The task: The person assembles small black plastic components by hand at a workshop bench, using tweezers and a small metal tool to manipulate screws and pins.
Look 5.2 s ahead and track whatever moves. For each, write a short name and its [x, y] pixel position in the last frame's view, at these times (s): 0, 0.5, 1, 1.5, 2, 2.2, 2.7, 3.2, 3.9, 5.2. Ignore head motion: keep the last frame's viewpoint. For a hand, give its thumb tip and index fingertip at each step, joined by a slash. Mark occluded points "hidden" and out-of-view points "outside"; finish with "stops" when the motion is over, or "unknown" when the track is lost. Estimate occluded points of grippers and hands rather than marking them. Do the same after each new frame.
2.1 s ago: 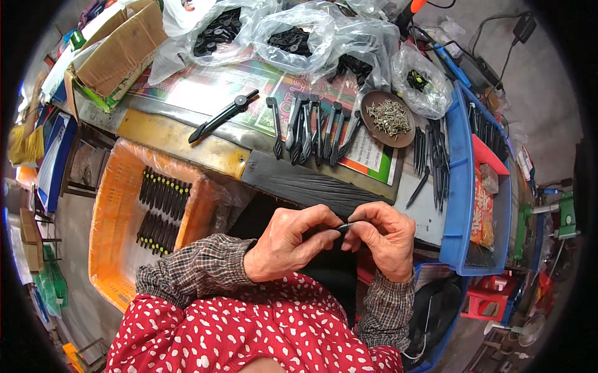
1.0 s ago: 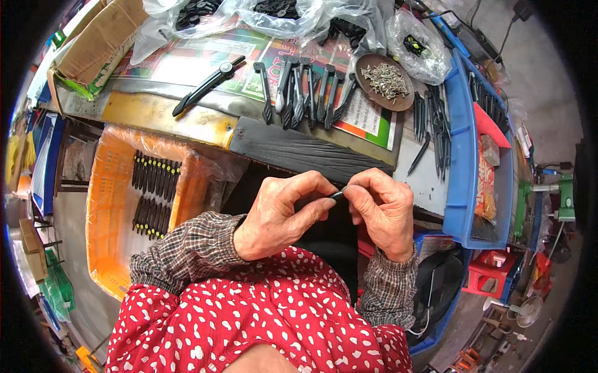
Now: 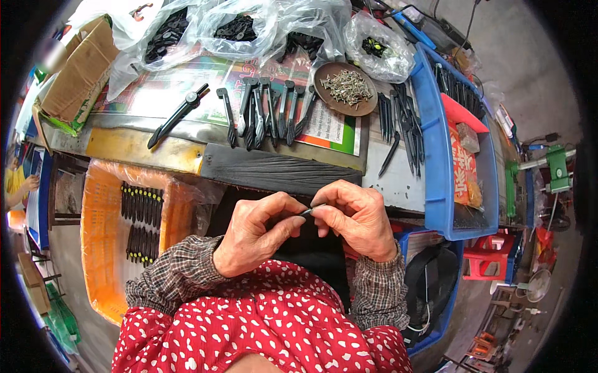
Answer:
black plastic compass leg: [301, 214] [300, 216] [304, 215] [300, 214] [299, 214] [300, 216] [293, 212] [288, 210] stops
left hand: [299, 220]/[300, 214] [297, 223]/[299, 217] [297, 222]/[295, 215] [295, 222]/[296, 213] [295, 221]/[298, 215] [296, 220]/[299, 216] [291, 219]/[293, 213] [287, 218]/[289, 213] stops
right hand: [315, 210]/[315, 207] [314, 210]/[315, 209] [318, 207]/[318, 202] [315, 206]/[318, 206] [312, 212]/[312, 201] [312, 210]/[314, 209] [363, 161]/[368, 159] [373, 136]/[380, 140] [413, 86]/[413, 95] [417, 84]/[418, 87]

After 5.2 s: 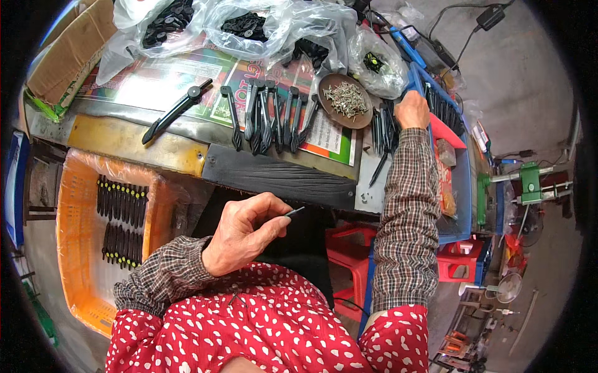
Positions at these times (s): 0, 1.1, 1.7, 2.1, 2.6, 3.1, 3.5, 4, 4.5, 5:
black plastic compass leg: [287, 215] [285, 231] [282, 231] [276, 233] [278, 235] [275, 234] [269, 234] [266, 225] [264, 222] hidden
silver metal tweezers: hidden [339, 229] [333, 229] [335, 229] [331, 233] [339, 217] [400, 180] hidden hidden hidden
left hand: [285, 221]/[287, 219] [283, 237]/[287, 236] [280, 238]/[283, 235] [275, 239]/[277, 236] [276, 241]/[278, 239] [274, 239]/[276, 238] [268, 240]/[269, 237] [263, 229]/[267, 228] [261, 227]/[263, 226] [258, 222]/[263, 218]
right hand: [406, 100]/[405, 102] [318, 230]/[318, 219] [314, 229]/[315, 220] [319, 228]/[321, 220] [311, 233]/[312, 223] [320, 219]/[321, 212] [388, 174]/[389, 171] [410, 110]/[412, 115] [404, 94]/[403, 100] [366, 17]/[369, 17]

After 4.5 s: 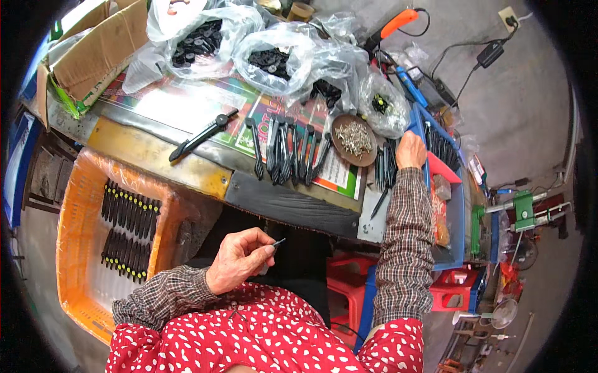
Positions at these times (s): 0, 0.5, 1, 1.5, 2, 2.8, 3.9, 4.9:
left hand: [271, 250]/[273, 249] [266, 245]/[270, 242] [254, 246]/[259, 235] [256, 247]/[260, 236] [256, 253]/[258, 241] [259, 242]/[265, 234] [271, 250]/[275, 242] [269, 253]/[271, 243]
right hand: [405, 133]/[404, 139] [376, 59]/[378, 58] [354, 45]/[356, 43] [350, 45]/[356, 42] [353, 42]/[357, 44] [359, 43]/[358, 40] [302, 234]/[297, 224] [297, 244]/[293, 236]

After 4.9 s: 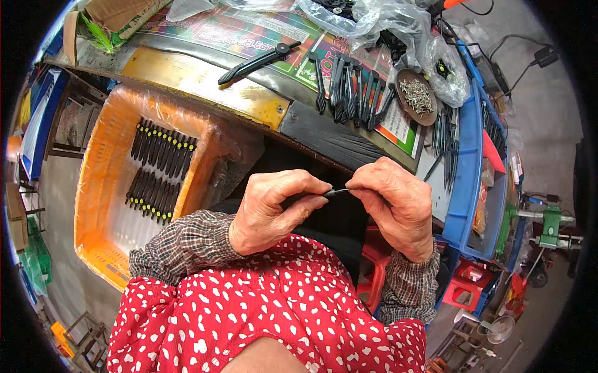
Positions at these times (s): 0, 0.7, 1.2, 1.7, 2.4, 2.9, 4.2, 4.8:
black plastic compass leg: [327, 194] [331, 196] [327, 187] [341, 182] [342, 194] [340, 198] [333, 196] [335, 193]
small black plastic tip piece: hidden hidden hidden hidden [365, 186] [353, 194] [349, 189] [347, 186]
thin metal pin: [341, 190] [343, 192] [343, 181] [356, 176] [353, 190] hidden hidden hidden
left hand: [320, 200]/[325, 188] [324, 203]/[332, 193] [322, 193]/[325, 186] [334, 188]/[337, 185] [335, 200]/[338, 195] [335, 203]/[340, 199] [328, 202]/[332, 199] [329, 199]/[333, 196]
right hand: [355, 193]/[355, 183] [352, 193]/[356, 187] [434, 154]/[438, 148] [420, 156]/[421, 151] [366, 189]/[366, 179] [352, 196]/[351, 183] [340, 195]/[342, 185] [340, 193]/[342, 182]

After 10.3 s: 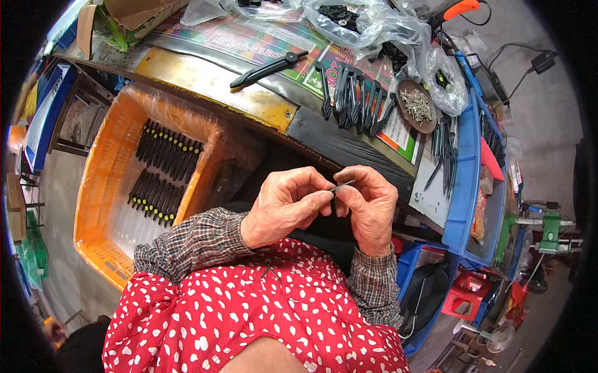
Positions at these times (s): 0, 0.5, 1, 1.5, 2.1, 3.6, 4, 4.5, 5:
left hand: [328, 196]/[332, 194] [328, 196]/[331, 195] [328, 199]/[330, 198] [324, 195]/[324, 194] [325, 196]/[326, 196] [323, 197]/[320, 193] stops

